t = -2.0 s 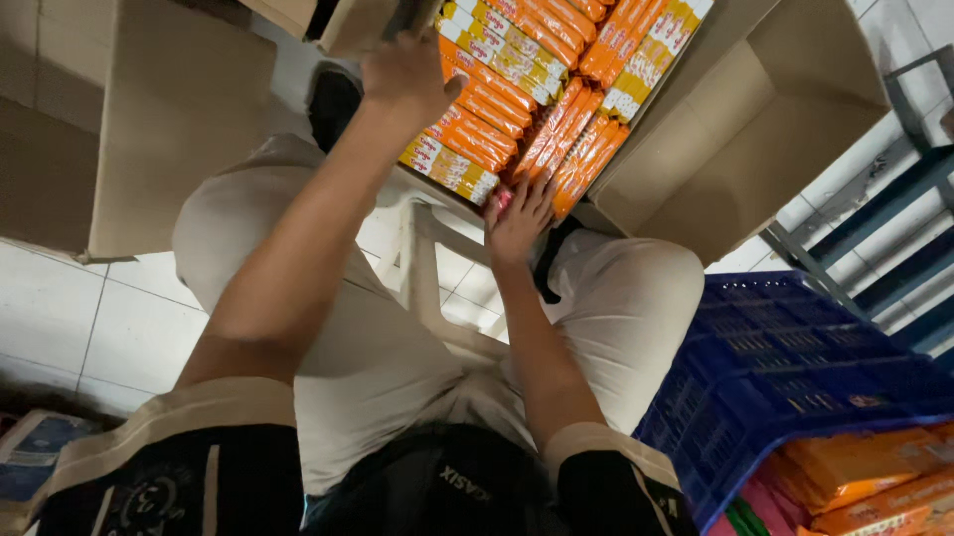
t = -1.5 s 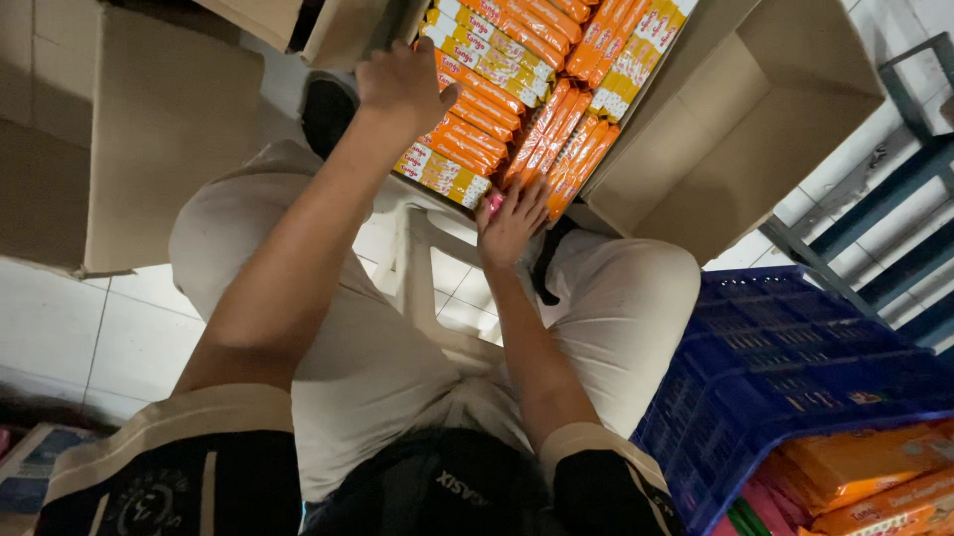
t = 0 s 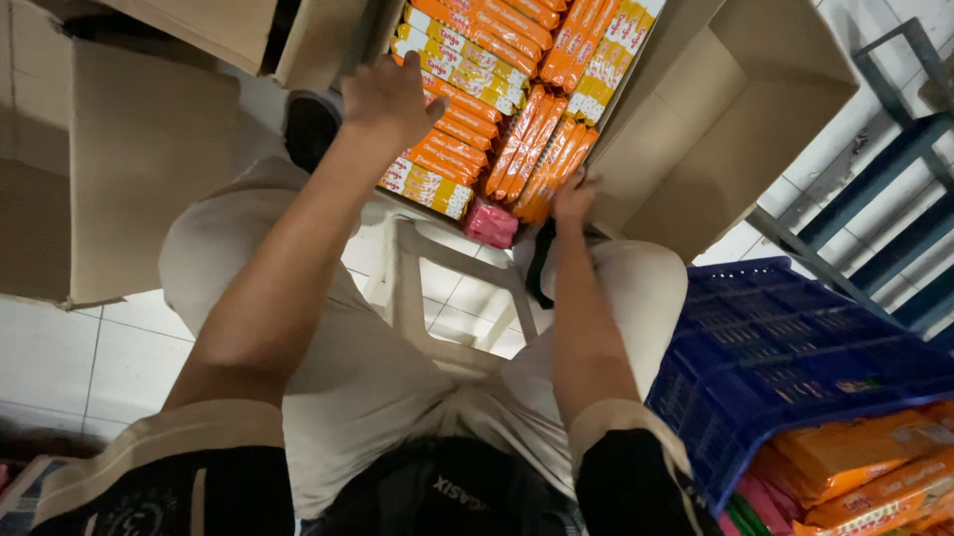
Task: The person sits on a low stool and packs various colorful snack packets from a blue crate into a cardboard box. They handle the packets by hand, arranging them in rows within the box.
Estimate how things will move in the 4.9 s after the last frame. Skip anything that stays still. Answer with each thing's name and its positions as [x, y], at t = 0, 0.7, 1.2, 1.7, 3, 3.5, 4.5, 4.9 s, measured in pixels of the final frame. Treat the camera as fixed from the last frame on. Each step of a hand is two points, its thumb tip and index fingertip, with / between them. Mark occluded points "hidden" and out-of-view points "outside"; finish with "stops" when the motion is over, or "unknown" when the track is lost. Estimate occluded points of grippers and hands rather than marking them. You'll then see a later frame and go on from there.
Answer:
open cardboard box: [723, 127] [804, 86] [708, 144] [540, 181] [528, 99] stops
bundle of orange Tango wafer packets: hidden hidden hidden hidden outside outside outside [502, 196]
left hand: [450, 105]/[409, 78] [455, 98]/[404, 51] [517, 162]/[521, 99] [364, 164]/[343, 241] [458, 253]/[437, 192] [553, 339]/[560, 294] [538, 272]/[543, 236] [487, 199]/[475, 166]
right hand: [587, 162]/[573, 187] [828, 123]/[818, 121] [670, 144]/[650, 163] [337, 268]/[352, 220] outside outside outside [487, 199]/[526, 152]

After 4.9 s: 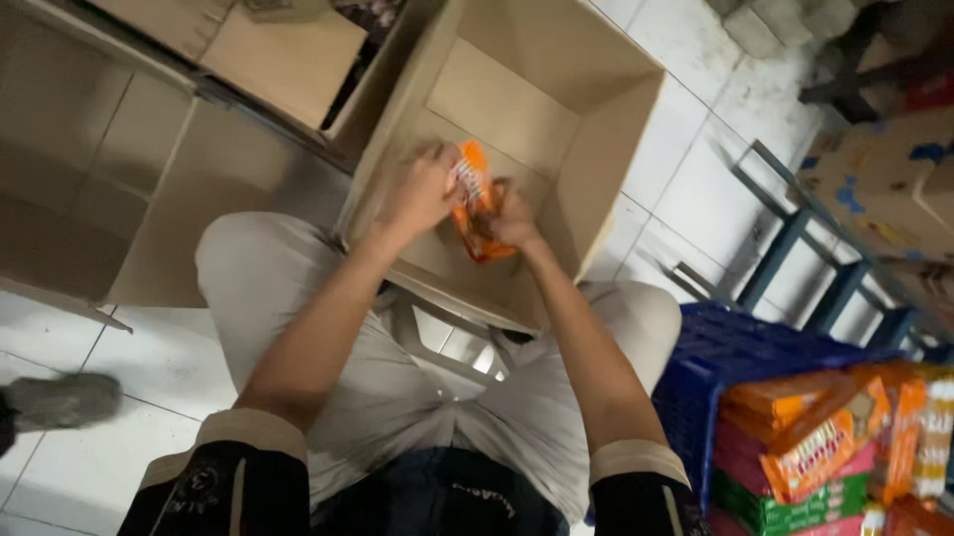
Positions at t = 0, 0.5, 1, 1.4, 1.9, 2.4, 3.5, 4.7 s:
bundle of orange Tango wafer packets: [477, 201] [460, 253] [459, 256] [446, 249] [439, 247] [443, 258] [448, 256] [473, 268]
bundle of orange Tango wafer packets: outside outside outside outside outside [636, 283] [470, 191] [476, 199]
left hand: [468, 190]/[460, 169] [467, 240]/[458, 217] [445, 243]/[432, 226] [440, 233]/[426, 213] [423, 210]/[407, 198] [425, 247]/[422, 229] [452, 280]/[438, 267] [454, 274]/[463, 263]
right hand: [466, 214]/[493, 184] [468, 265]/[468, 235] outside outside outside [659, 366]/[676, 327] [477, 258]/[494, 206] outside

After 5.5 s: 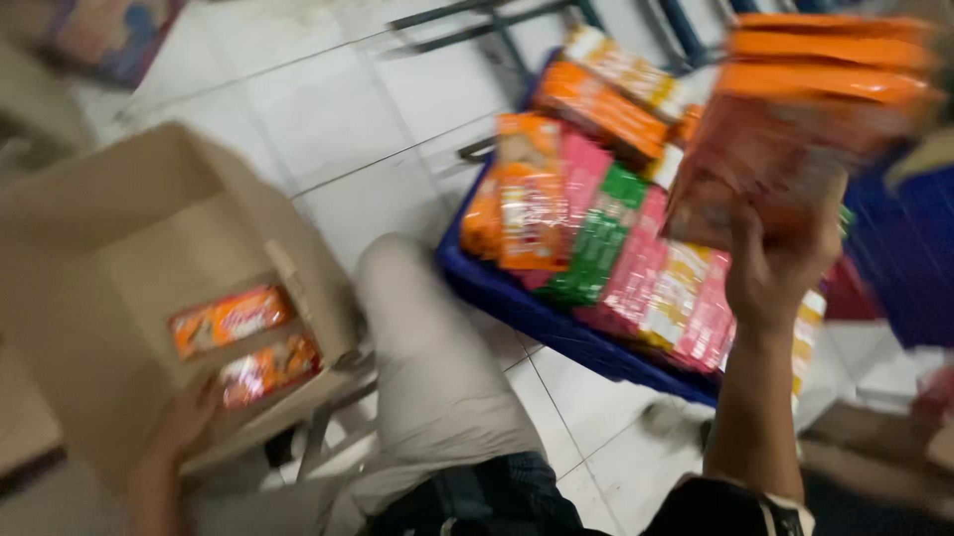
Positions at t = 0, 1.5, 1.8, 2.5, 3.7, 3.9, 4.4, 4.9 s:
bundle of orange Tango wafer packets: [797, 134] [227, 255] [193, 261] [207, 255] stops
bundle of yellow-white Tango wafer packets: [806, 335] [806, 335] [806, 335] [806, 335] [838, 346] [857, 324] [269, 350] [247, 322]
left hand: [222, 389]/[224, 383] [284, 383]/[284, 377] [288, 384]/[284, 384] [249, 380]/[248, 384] [235, 390]/[235, 401] [229, 400]/[223, 401] [275, 388]/[271, 384] [268, 383]/[262, 377]
right hand: [752, 207]/[780, 190] [205, 271]/[192, 253] [174, 274]/[160, 243] [621, 267]/[643, 243] [819, 354]/[875, 344] [929, 366]/[896, 332] [250, 332]/[276, 338] [222, 321]/[255, 309]

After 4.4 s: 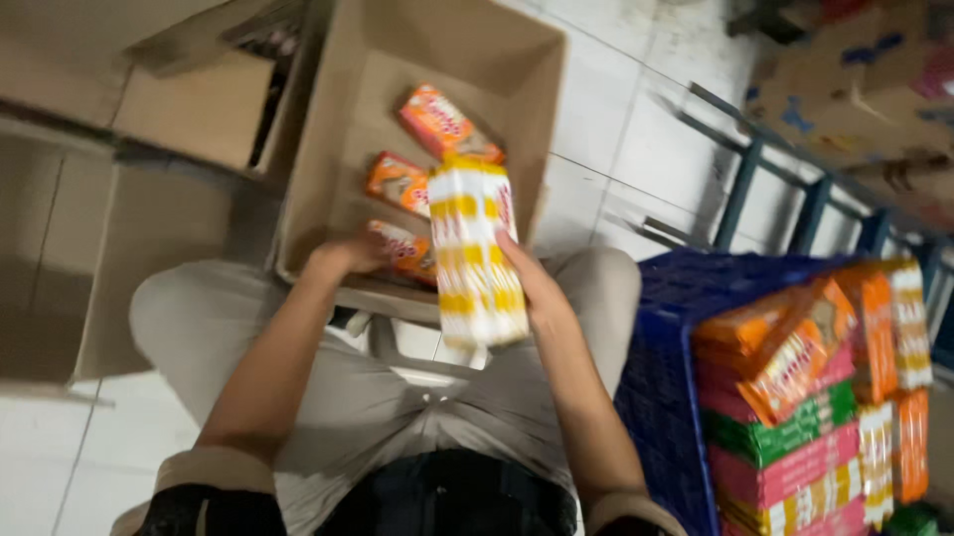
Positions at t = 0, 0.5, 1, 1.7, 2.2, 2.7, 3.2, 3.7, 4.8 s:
bundle of orange Tango wafer packets: [405, 250] [417, 265] [409, 255] [425, 266] stops
bundle of yellow-white Tango wafer packets: [477, 253] [442, 204] [451, 203] stops
bundle of purple Tango wafer packets: outside outside outside outside outside outside [613, 319] [447, 288] [393, 204]
left hand: [410, 267]/[399, 258] [411, 260]/[398, 246] [396, 259]/[385, 254] [410, 244]/[393, 252] [572, 250]/[560, 243] [559, 262]/[553, 253] [631, 402]/[627, 314] [442, 317]/[428, 267] [393, 212]/[395, 219]
right hand: [495, 235]/[483, 247] [438, 191]/[454, 199] [564, 320]/[563, 282] outside outside outside [679, 420]/[663, 336] [486, 381]/[488, 325] [623, 362]/[618, 325]

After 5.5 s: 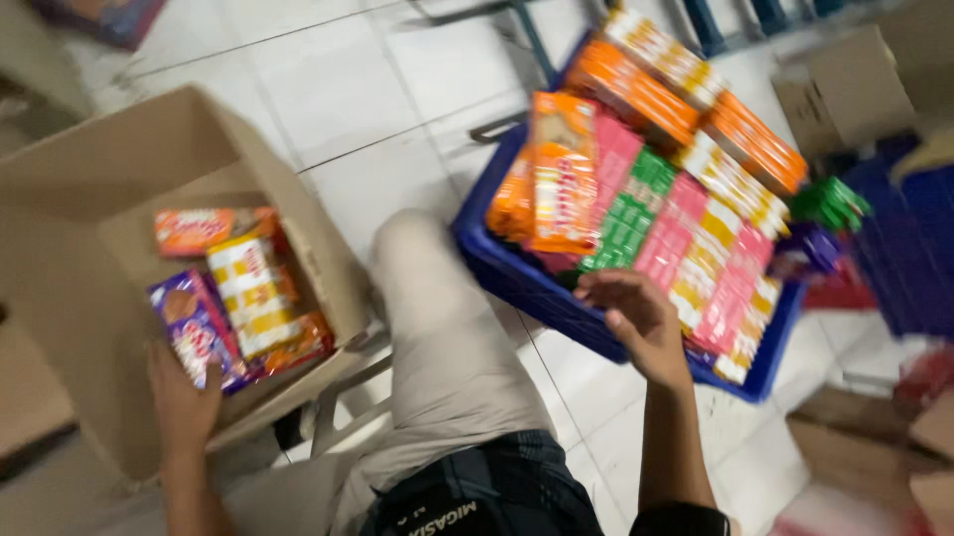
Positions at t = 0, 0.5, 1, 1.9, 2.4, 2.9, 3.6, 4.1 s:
bundle of purple Tango wafer packets: [197, 331] [199, 313] [202, 305] [198, 330] stops
bundle of pink Tango wafer packets: [733, 290] [733, 290] [739, 289] [879, 310] [610, 274] [367, 337] [161, 328] [188, 317]
left hand: [215, 368]/[161, 350] [268, 351]/[246, 340] [266, 335]/[245, 325] [277, 313]/[263, 304] [539, 338]/[515, 247] [365, 383]/[337, 321] [190, 364]/[128, 336] [199, 340]/[177, 325]
right hand: [613, 322]/[601, 289] [801, 291]/[816, 288] [718, 298]/[748, 283] [854, 373]/[892, 319] [660, 329]/[627, 248] [409, 378]/[399, 285] [391, 320]/[379, 300] [389, 307]/[387, 300]

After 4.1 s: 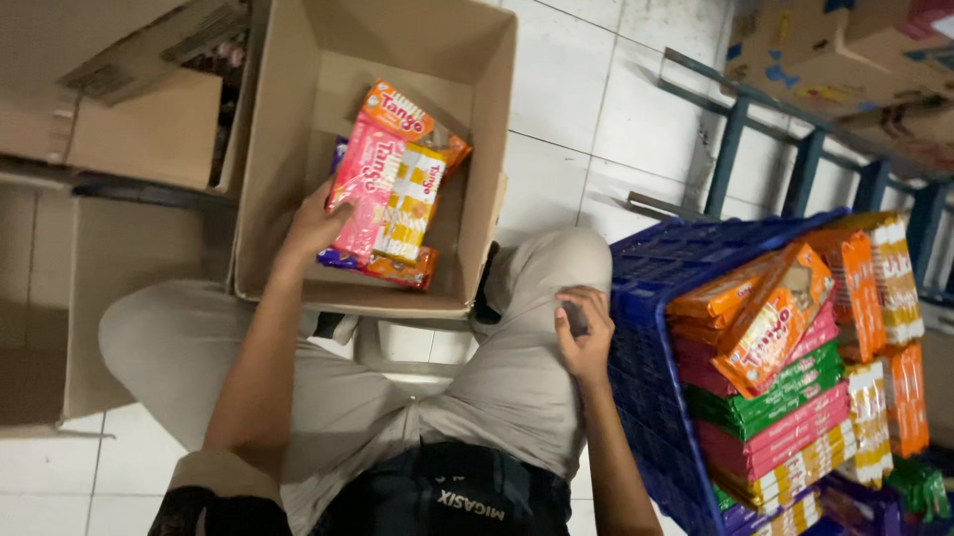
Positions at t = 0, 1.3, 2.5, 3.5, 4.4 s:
bundle of pink Tango wafer packets: [365, 189] [361, 179] [376, 189] hidden [358, 129]
bundle of yellow-white Tango wafer packets: [801, 469] [813, 462] [858, 507] [348, 173] [276, 141]
left hand: [364, 215]/[350, 187] [352, 192]/[303, 163] [397, 229]/[399, 201] [336, 161]/[347, 155] [235, 105]/[279, 106]
right hand: [560, 315]/[559, 306] [821, 485]/[868, 496] outside [434, 139]/[445, 125] [407, 142]/[423, 106]

